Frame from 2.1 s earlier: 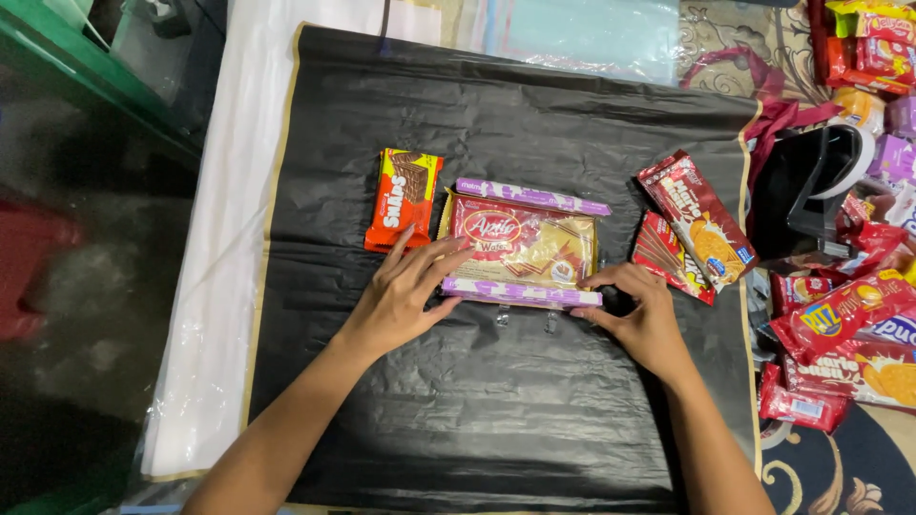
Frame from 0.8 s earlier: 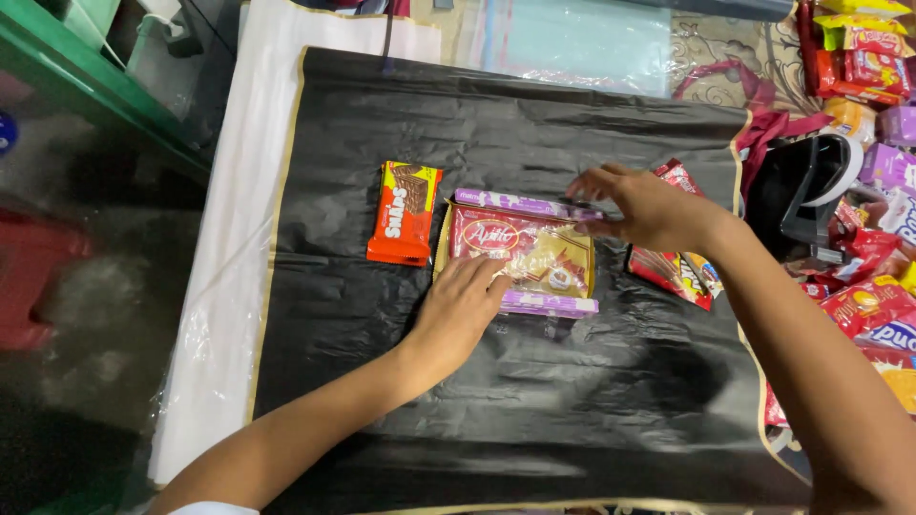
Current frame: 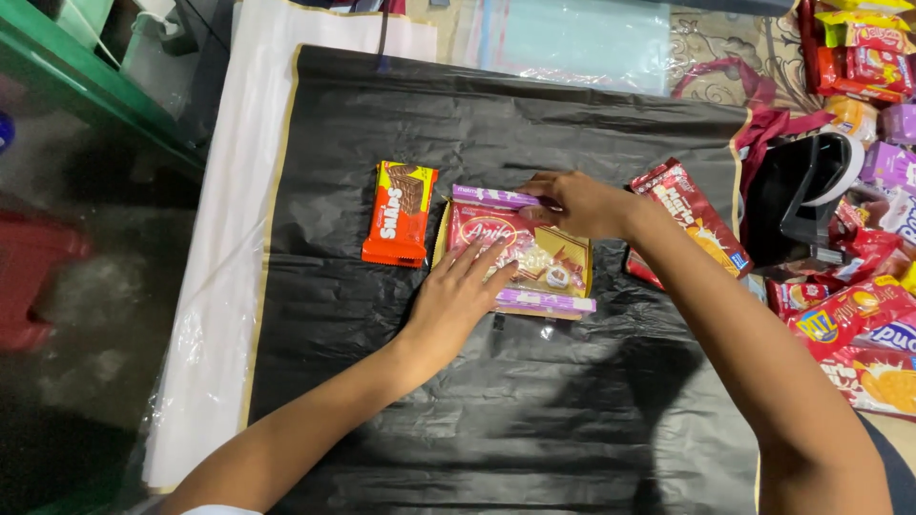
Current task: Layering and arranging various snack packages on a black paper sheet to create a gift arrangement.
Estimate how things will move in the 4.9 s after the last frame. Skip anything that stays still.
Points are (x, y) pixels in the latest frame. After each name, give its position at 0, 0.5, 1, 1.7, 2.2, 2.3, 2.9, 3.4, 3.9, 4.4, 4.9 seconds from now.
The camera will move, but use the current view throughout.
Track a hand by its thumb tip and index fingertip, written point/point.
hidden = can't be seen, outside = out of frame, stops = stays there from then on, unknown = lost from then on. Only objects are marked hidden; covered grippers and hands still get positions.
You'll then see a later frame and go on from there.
left hand: (488, 306)/(512, 267) (516, 366)/(505, 350) (504, 393)/(506, 347) (463, 310)/(479, 283) (477, 288)/(496, 264) (477, 288)/(494, 266) (478, 284)/(499, 264) (480, 293)/(504, 254) (465, 306)/(476, 271) (433, 256)/(424, 225) (432, 252)/(433, 229)
right hand: (521, 216)/(519, 203) (503, 293)/(496, 240) (497, 302)/(498, 282) (501, 327)/(498, 266) (516, 233)/(517, 197) (514, 233)/(518, 200) (545, 243)/(547, 206) (543, 243)/(550, 213) (561, 279)/(568, 252) (632, 239)/(634, 232) (664, 237)/(716, 219)

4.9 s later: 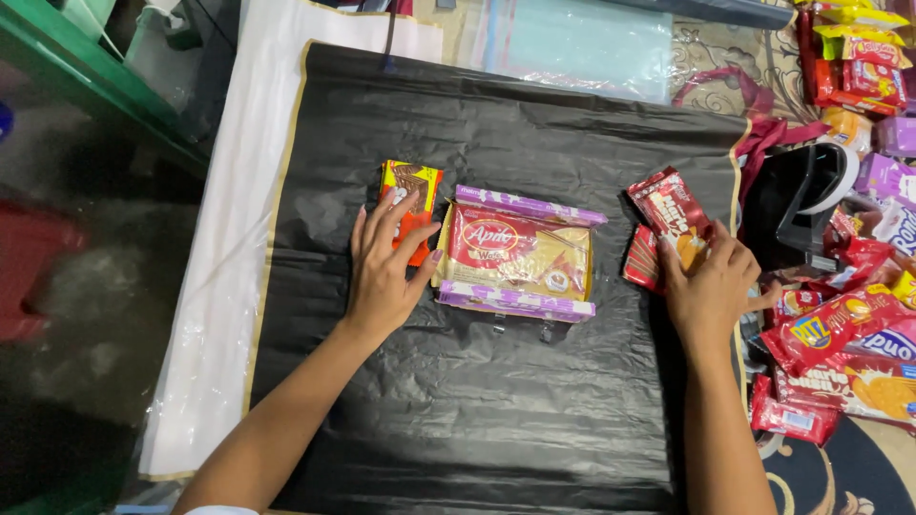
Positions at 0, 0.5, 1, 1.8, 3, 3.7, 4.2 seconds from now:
maroon Marie Susu biscuit pack: (683, 232) (580, 251) (563, 263) (525, 252) (486, 245) stops
red Choki Stix pack: (647, 262) (647, 262) (647, 262) (647, 262) (666, 242) (582, 267) (568, 256)
left hand: (437, 252)/(438, 229) (463, 291)/(473, 255) (465, 293)/(472, 268) (461, 288)/(471, 251) (466, 305)/(476, 267) stops
right hand: (665, 242)/(715, 226) (577, 288)/(604, 254) (639, 245)/(646, 239) (596, 265)/(592, 250) (631, 266)/(686, 233) (610, 280)/(631, 246) (604, 269)/(635, 250)

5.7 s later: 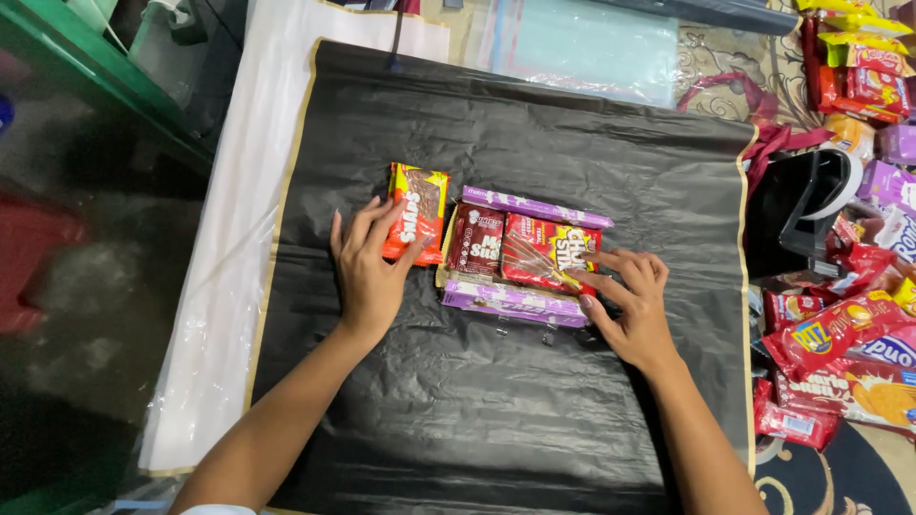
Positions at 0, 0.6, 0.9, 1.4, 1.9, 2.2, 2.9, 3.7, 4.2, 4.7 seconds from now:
maroon Marie Susu biscuit pack: (487, 243) (487, 243) (487, 243) (487, 243) (495, 248) (570, 242) (675, 203) (641, 205) stops
orange and yellow Snaps pack: (417, 213) (457, 228) (465, 232) (462, 224) (462, 225) (463, 224) (476, 236) (474, 249) stops
left hand: (430, 241)/(405, 204) (457, 268)/(441, 219) (452, 260)/(452, 219) (447, 255)/(446, 216) (449, 256)/(449, 217) (445, 255)/(445, 217) (456, 269)/(461, 229) (460, 271)/(457, 236) (462, 271)/(461, 233) (449, 275)/(467, 252)
right hand: (584, 297)/(572, 276) (583, 297)/(572, 276) (583, 296)/(571, 278) (601, 262)/(600, 271) (601, 266)/(600, 262) (628, 269)/(630, 268) (709, 260)/(732, 240) (594, 289)/(571, 272) (573, 327)/(559, 284) (548, 316)/(552, 305)

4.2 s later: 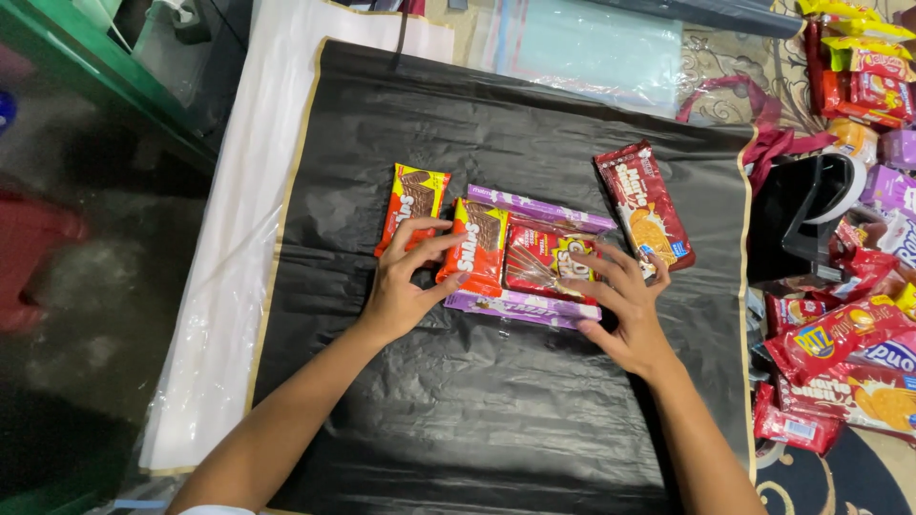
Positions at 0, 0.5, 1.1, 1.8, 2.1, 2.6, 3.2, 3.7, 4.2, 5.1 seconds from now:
left hand: (464, 271)/(464, 234) (451, 275)/(470, 252) (456, 277)/(463, 283) (469, 303)/(469, 286) (469, 328)/(480, 252) (463, 306)/(481, 268) (476, 329)/(474, 244) (457, 323)/(462, 237) (466, 318)/(474, 255) (465, 312)/(465, 255)
right hand: (575, 329)/(561, 285) (550, 318)/(554, 306) (549, 319)/(555, 306) (541, 327)/(562, 305) (549, 315)/(572, 309) (547, 318)/(571, 310) (550, 319)/(566, 304) (546, 317)/(569, 306) (554, 352)/(565, 306) (464, 247)/(488, 195)

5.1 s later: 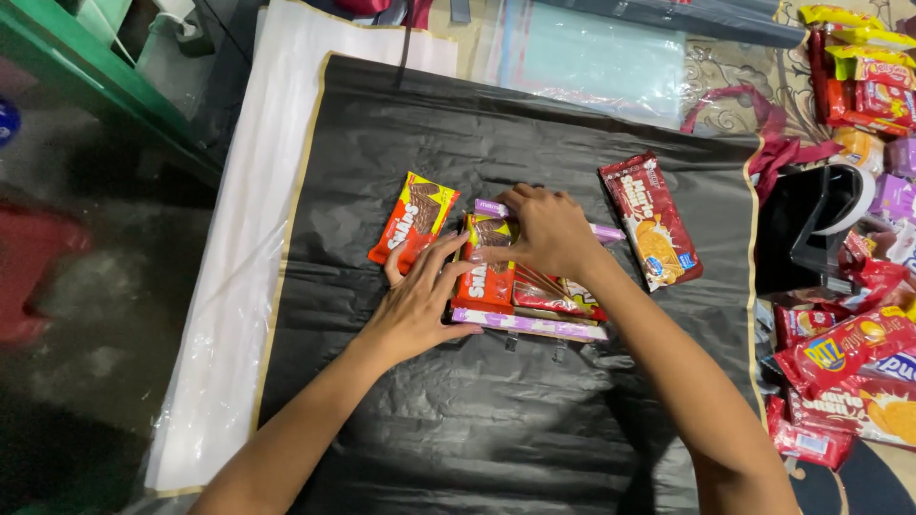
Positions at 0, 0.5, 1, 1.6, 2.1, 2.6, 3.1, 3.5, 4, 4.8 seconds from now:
maroon Marie Susu biscuit pack: (651, 220) (651, 220) (651, 220) (649, 220) (754, 306) (808, 386) (912, 480) outside (867, 464) (874, 481)
red Choki Stix pack: (555, 286) (555, 286) (556, 278) (574, 278) stops
left hand: (475, 327)/(475, 270) (473, 323)/(473, 265) (478, 326)/(480, 264) (471, 359)/(481, 263) (649, 401)/(652, 342) (790, 369)/(814, 372) (886, 443)/(904, 459) outside outside/(853, 492) (756, 447)/(789, 383)
right hand: (473, 261)/(497, 208) (476, 264)/(492, 198) (580, 355)/(568, 276) (645, 265)/(692, 242) (732, 361)/(809, 342) (818, 448)/outside outside outside (899, 475)/outside (847, 440)/(849, 410)

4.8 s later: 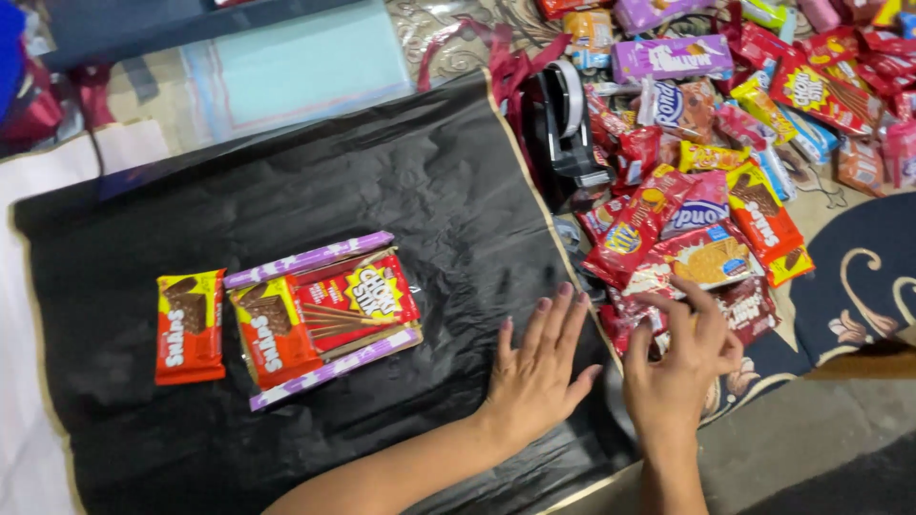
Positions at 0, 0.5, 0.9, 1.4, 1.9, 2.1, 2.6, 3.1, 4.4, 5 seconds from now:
orange and yellow Snaps pack: (190, 326) (190, 326) (217, 313) (252, 303) (289, 282) (285, 310) (292, 321) (288, 323) (280, 322) (280, 322)
left hand: (598, 364)/(584, 299) (365, 368)/(287, 323) (219, 328)/(140, 313) (283, 334)/(235, 308) (300, 419)/(227, 295) (296, 396)/(235, 293) (292, 399)/(242, 290) (292, 401)/(244, 291) (292, 390)/(243, 293) (284, 393)/(242, 295)
right hand: (646, 330)/(635, 301) (351, 348)/(341, 322) (294, 358)/(286, 332) (272, 317)/(259, 242) (302, 289)/(296, 224) (303, 305)/(287, 244) (308, 293)/(301, 269) (311, 345)/(296, 298) (342, 306)/(331, 239) (293, 354)/(272, 336)

